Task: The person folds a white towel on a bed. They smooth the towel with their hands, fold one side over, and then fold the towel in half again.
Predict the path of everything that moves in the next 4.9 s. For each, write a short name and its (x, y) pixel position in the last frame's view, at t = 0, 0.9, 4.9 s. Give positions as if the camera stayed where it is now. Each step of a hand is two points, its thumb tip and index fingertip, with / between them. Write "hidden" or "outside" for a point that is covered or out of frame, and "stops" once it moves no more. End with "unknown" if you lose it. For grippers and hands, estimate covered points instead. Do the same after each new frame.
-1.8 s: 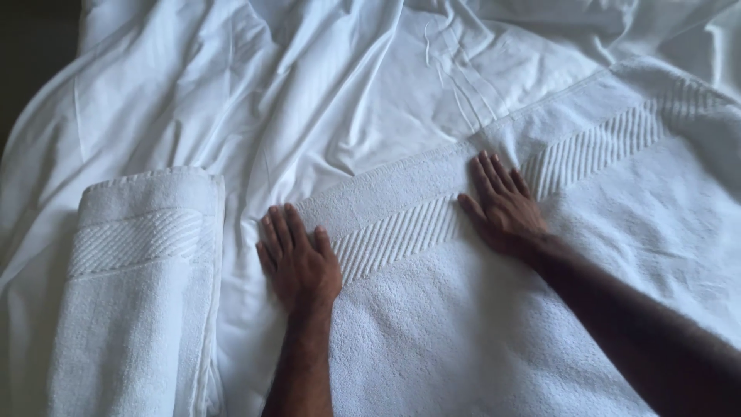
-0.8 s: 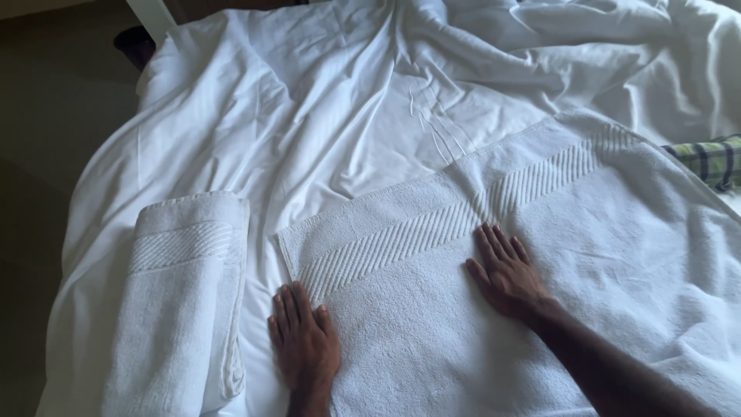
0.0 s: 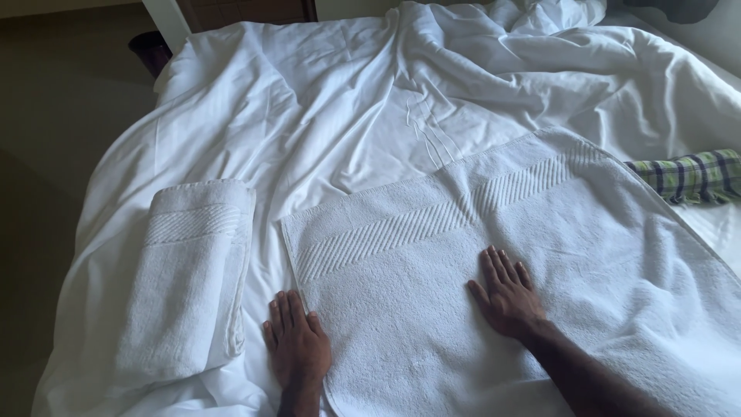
large white towel with ribbed band: (498, 303) (498, 303) (357, 338)
left hand: (312, 313)/(289, 291) (304, 321)/(293, 310) unknown
right hand: (471, 283)/(487, 250) (481, 301)/(498, 268) (592, 296)/(611, 299)

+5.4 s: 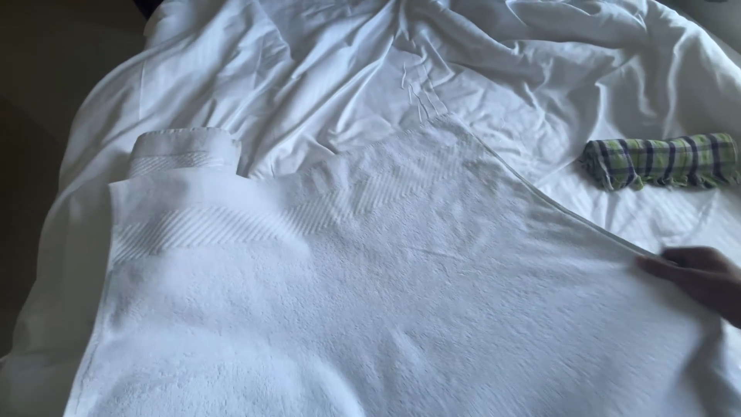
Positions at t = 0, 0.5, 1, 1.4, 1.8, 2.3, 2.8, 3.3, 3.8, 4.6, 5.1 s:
right hand: (622, 261)/(626, 275) (558, 243)/(570, 232) (406, 279)/(397, 244) (407, 253)/(414, 214) (433, 234)/(441, 199) (471, 215)/(482, 185) (508, 198)/(528, 183) (431, 261)/(426, 223) (445, 235)/(453, 201) (453, 226)/(468, 196) (367, 229)/(362, 200)

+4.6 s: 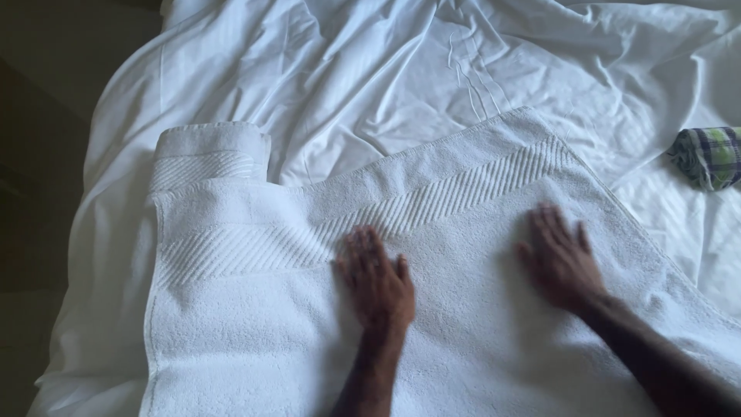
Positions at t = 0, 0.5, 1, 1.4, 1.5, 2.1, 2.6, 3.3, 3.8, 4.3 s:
left hand: (404, 256)/(372, 227) (416, 246)/(401, 213) (397, 197)/(380, 165) (390, 169)/(371, 142) (388, 167)/(367, 141) (349, 191)/(323, 168) (353, 227)/(324, 202) (360, 272)/(325, 245) (366, 292)/(330, 265) (377, 316)/(336, 287)
right hand: (523, 246)/(541, 208) (419, 250)/(411, 214) (397, 200)/(391, 166) (397, 169)/(397, 137) (401, 164)/(403, 132) (452, 169)/(463, 139) (482, 193)/(495, 161) (519, 232)/(536, 196) (544, 251)/(571, 212) (565, 254)/(590, 223)

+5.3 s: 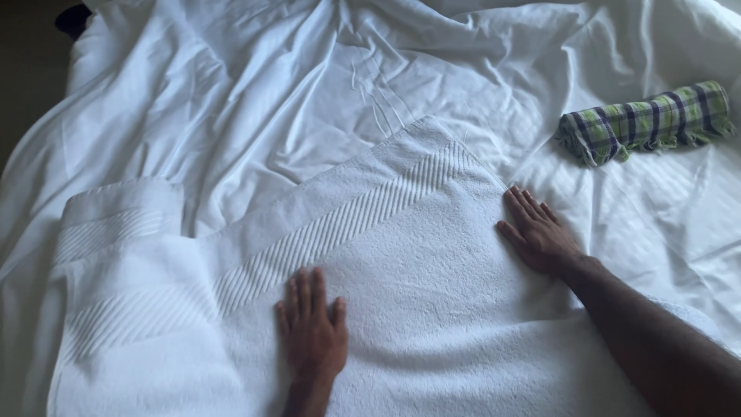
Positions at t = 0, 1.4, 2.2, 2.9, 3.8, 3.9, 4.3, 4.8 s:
left hand: (341, 300)/(314, 268) (389, 205)/(367, 178) (369, 187)/(348, 161) (351, 172)/(320, 158) (398, 157)/(390, 131) (398, 153)/(389, 128) (394, 140)/(378, 119) (349, 175)/(327, 155)
right hand: (501, 226)/(508, 191) (444, 186)/(455, 155) (454, 170)/(465, 145) (461, 163)/(475, 143) (399, 154)/(398, 128) (397, 150)/(396, 124) (396, 135)/(401, 108) (428, 143)/(442, 118)

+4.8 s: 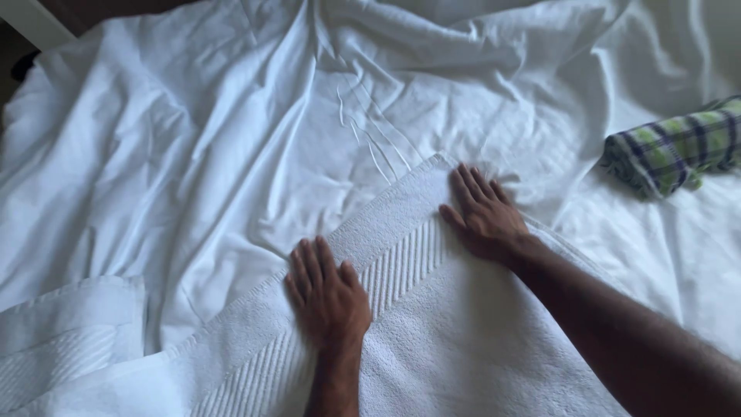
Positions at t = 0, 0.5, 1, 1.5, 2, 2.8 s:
left hand: (345, 262)/(314, 236) (336, 344)/(301, 314) outside/(285, 396) outside outside outside
right hand: (443, 208)/(456, 169) (500, 258)/(511, 218) (564, 296)/(578, 251) (570, 330)/(593, 276) outside/(548, 348) outside/(591, 384)

